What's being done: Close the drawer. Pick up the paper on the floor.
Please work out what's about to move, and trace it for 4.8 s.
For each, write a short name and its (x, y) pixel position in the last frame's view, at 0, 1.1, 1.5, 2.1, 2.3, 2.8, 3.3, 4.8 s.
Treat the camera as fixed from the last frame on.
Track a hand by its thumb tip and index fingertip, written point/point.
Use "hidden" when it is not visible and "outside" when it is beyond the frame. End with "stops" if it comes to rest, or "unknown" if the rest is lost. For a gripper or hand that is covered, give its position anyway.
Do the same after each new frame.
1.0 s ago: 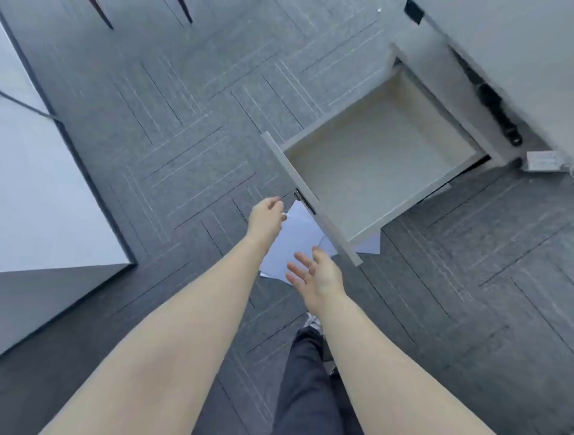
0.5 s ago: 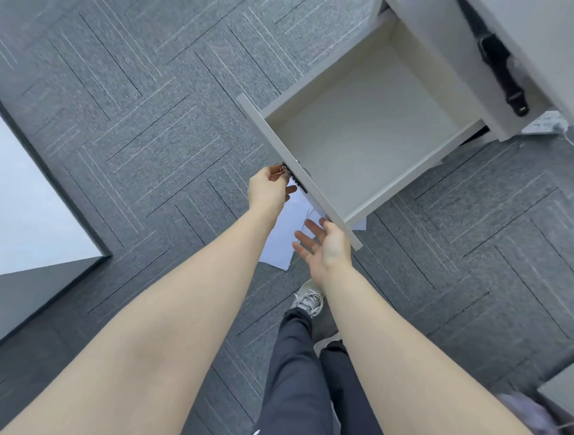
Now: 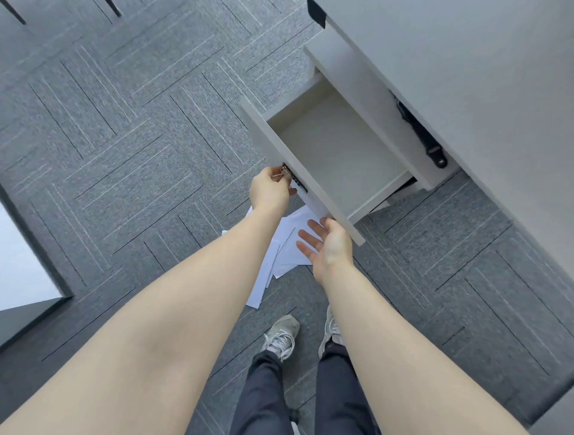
gray drawer with black lock: (327, 157) (354, 133) (354, 138) (358, 138) hidden hidden hidden hidden
stack of white paper sheets: (283, 247) (283, 247) (283, 247) (283, 247) (283, 247) (253, 257) (271, 251) (242, 211)
left hand: (288, 177)/(287, 171) (343, 127)/(337, 126) (334, 134)/(334, 134) (248, 271)/(250, 271) (229, 277)/(226, 276) (228, 261)/(215, 261) (247, 242)/(235, 234) (229, 242)/(229, 245)
right hand: (325, 222)/(317, 221) (387, 181)/(378, 175) (386, 185)/(378, 176) (296, 250)/(293, 250) (278, 265)/(277, 263) (268, 258)/(270, 262) (290, 235)/(292, 240) (256, 208)/(247, 202)

